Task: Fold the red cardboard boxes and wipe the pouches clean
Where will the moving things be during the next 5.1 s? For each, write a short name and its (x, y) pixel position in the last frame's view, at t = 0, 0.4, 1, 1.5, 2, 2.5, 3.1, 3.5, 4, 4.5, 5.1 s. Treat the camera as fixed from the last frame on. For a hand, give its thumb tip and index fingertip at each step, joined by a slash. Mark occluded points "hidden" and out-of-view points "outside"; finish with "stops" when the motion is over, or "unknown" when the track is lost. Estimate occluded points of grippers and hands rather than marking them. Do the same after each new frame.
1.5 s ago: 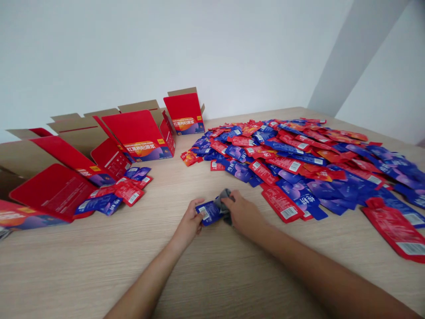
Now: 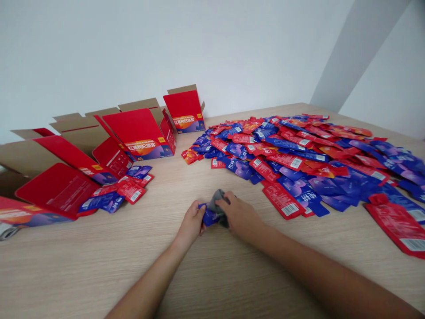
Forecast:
grey cloth: (218, 206) (231, 195) (231, 194) (223, 201) (227, 196) (219, 200) (245, 194) (211, 214) (234, 197) (229, 195) (233, 195)
blue pouch: (209, 215) (142, 171) (109, 207) (109, 207) (109, 207) (109, 207) (109, 207) (109, 207) (109, 207) hidden hidden
blue pouch: (240, 168) (240, 168) (244, 170) (225, 182) (214, 204) (213, 209) (222, 211) (227, 207) (197, 194) (113, 202) (113, 202)
red pouch: (220, 163) (220, 163) (220, 163) (220, 163) (220, 163) (220, 163) (220, 163) (220, 163) (220, 163) (220, 163) (217, 179)
left hand: (208, 206)/(205, 211) (160, 188)/(160, 188) (235, 169)/(234, 159) (214, 192)/(211, 190) (213, 208)/(210, 207) (212, 208)/(210, 213) (203, 217)/(212, 205) (210, 216)/(207, 204) (188, 197)/(183, 194) (189, 183)/(186, 177) (222, 195)/(215, 188)
right hand: (229, 214)/(217, 203) (241, 199)/(231, 189) (240, 196)/(230, 187) (234, 207)/(221, 196) (235, 203)/(225, 192) (230, 207)/(220, 198) (249, 186)/(241, 176) (223, 224)/(211, 210) (245, 200)/(235, 190) (237, 200)/(229, 189) (241, 195)/(232, 184)

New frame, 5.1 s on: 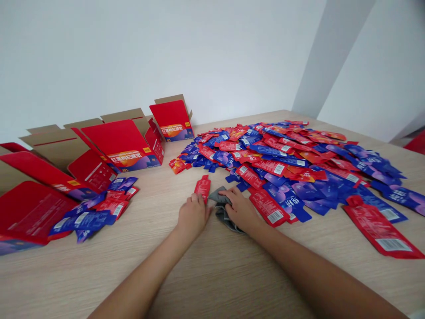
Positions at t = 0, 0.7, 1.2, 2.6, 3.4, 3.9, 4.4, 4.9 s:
grey cloth: (221, 204) (203, 217) (200, 218) (205, 217) (222, 199) (221, 199) (219, 194) (229, 195)
red pouch: (203, 189) (198, 233) (194, 238) (199, 230) (200, 218) (125, 194) stops
left hand: (210, 205)/(204, 197) (202, 224)/(202, 215) (198, 233)/(199, 218) (204, 235)/(194, 224) (194, 223)/(193, 217) (161, 189)/(161, 188) (191, 157)/(186, 155) (218, 195)/(208, 180)
right hand: (229, 204)/(219, 193) (214, 225)/(201, 212) (212, 228)/(200, 213) (217, 230)/(202, 213) (231, 207)/(222, 197) (230, 206)/(221, 194) (227, 202)/(218, 190) (233, 192)/(225, 181)

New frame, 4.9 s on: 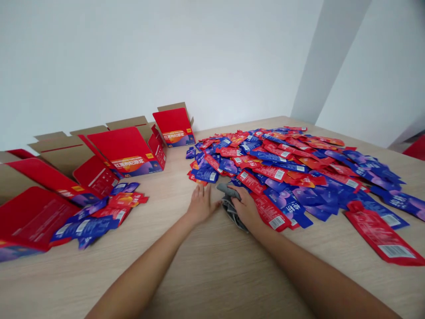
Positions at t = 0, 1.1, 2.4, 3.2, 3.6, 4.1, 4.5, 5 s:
grey cloth: (230, 201) (236, 200) (221, 204) (226, 206) (201, 230) (203, 228) (204, 227) (219, 209)
blue pouch: (205, 175) (211, 188) (205, 228) (206, 226) (217, 222) (217, 220) (217, 220) (207, 231)
left hand: (219, 201)/(209, 185) (197, 191)/(199, 195) (204, 233)/(199, 238) (201, 233)/(198, 226) (204, 237)/(202, 234) (204, 238)/(203, 232) (204, 238)/(203, 231) (206, 233)/(202, 236)
right hand: (234, 198)/(226, 187) (241, 193)/(237, 181) (226, 217)/(216, 210) (231, 207)/(221, 193) (210, 242)/(199, 225) (214, 239)/(203, 224) (214, 238)/(204, 224) (228, 216)/(220, 205)

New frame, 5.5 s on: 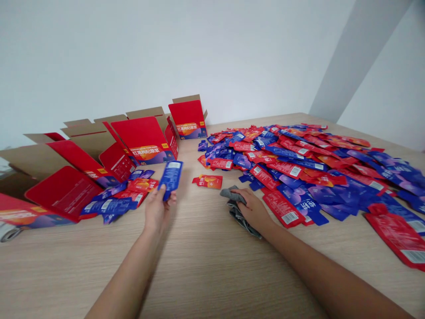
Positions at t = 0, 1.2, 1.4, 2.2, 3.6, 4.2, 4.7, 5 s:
grey cloth: (236, 206) (219, 204) (235, 196) (248, 199) (233, 201) (231, 199) (237, 194) (212, 215)
blue pouch: (170, 179) (148, 169) stops
red and orange pouch: (209, 182) (223, 213) (222, 213) (222, 207) (190, 187) (108, 195) stops
red pouch: (220, 164) (220, 164) (220, 164) (220, 164) (220, 164) (224, 164) (218, 171) (224, 216)
left hand: (171, 187)/(172, 189) (221, 218)/(219, 218) (222, 216)/(218, 218) (205, 217)/(210, 202) (183, 193)/(180, 190) (211, 171)/(214, 158) (211, 178)/(212, 181) (219, 217)/(218, 222)
right hand: (240, 202)/(230, 193) (228, 217)/(219, 202) (242, 203)/(233, 191) (249, 191)/(242, 181) (240, 207)/(231, 196) (239, 205)/(229, 192) (244, 197)/(234, 184) (225, 226)/(212, 208)

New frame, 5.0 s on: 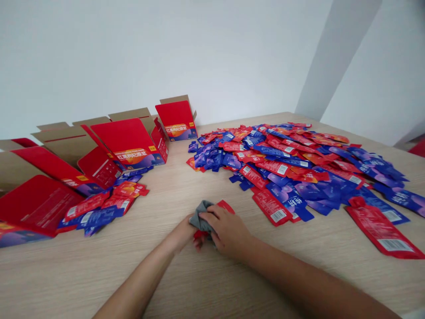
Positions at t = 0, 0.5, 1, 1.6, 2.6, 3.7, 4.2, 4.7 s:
grey cloth: (202, 218) (212, 204) (238, 198) (204, 214) (226, 197) (225, 195) (227, 195) (217, 200)
red pouch: (212, 220) (205, 224) (207, 201) (218, 207) (206, 211) (92, 203) stops
blue pouch: hidden hidden hidden hidden hidden (215, 161) (213, 198) (209, 192)
blue pouch: hidden hidden hidden hidden hidden (202, 160) (190, 192) (176, 176)
left hand: (209, 220)/(209, 225) (208, 225)/(209, 223) (196, 213)/(203, 209) (205, 222)/(205, 210) (198, 211)/(198, 214) (215, 173)/(217, 165) (209, 208)/(212, 201) (212, 198)/(209, 189)
right hand: (215, 229)/(202, 211) (224, 215)/(213, 200) (240, 192)/(232, 183) (216, 224)/(204, 210) (235, 203)/(225, 193) (233, 201)/(223, 190) (234, 197)/(225, 187) (228, 208)/(216, 195)

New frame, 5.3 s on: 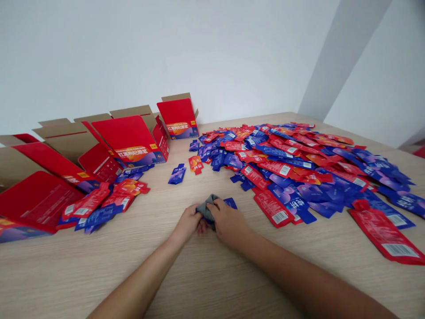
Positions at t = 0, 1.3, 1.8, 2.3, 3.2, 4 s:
grey cloth: (209, 210) (214, 201) (222, 198) (221, 199) (222, 198) (199, 218)
blue pouch: (223, 208) (205, 215) (205, 216) (129, 182) stops
blue pouch: (177, 175) (177, 175) (177, 175) (177, 175) (208, 206) (225, 211)
left hand: (210, 214)/(208, 215) (202, 212)/(195, 213) (202, 215)/(198, 210) (160, 186)/(160, 188) (210, 209)/(204, 195) (208, 216)/(208, 217)
right hand: (216, 222)/(207, 206) (222, 214)/(210, 198) (231, 206)/(224, 194) (230, 207)/(220, 194) (231, 204)/(222, 191) (213, 228)/(200, 209)

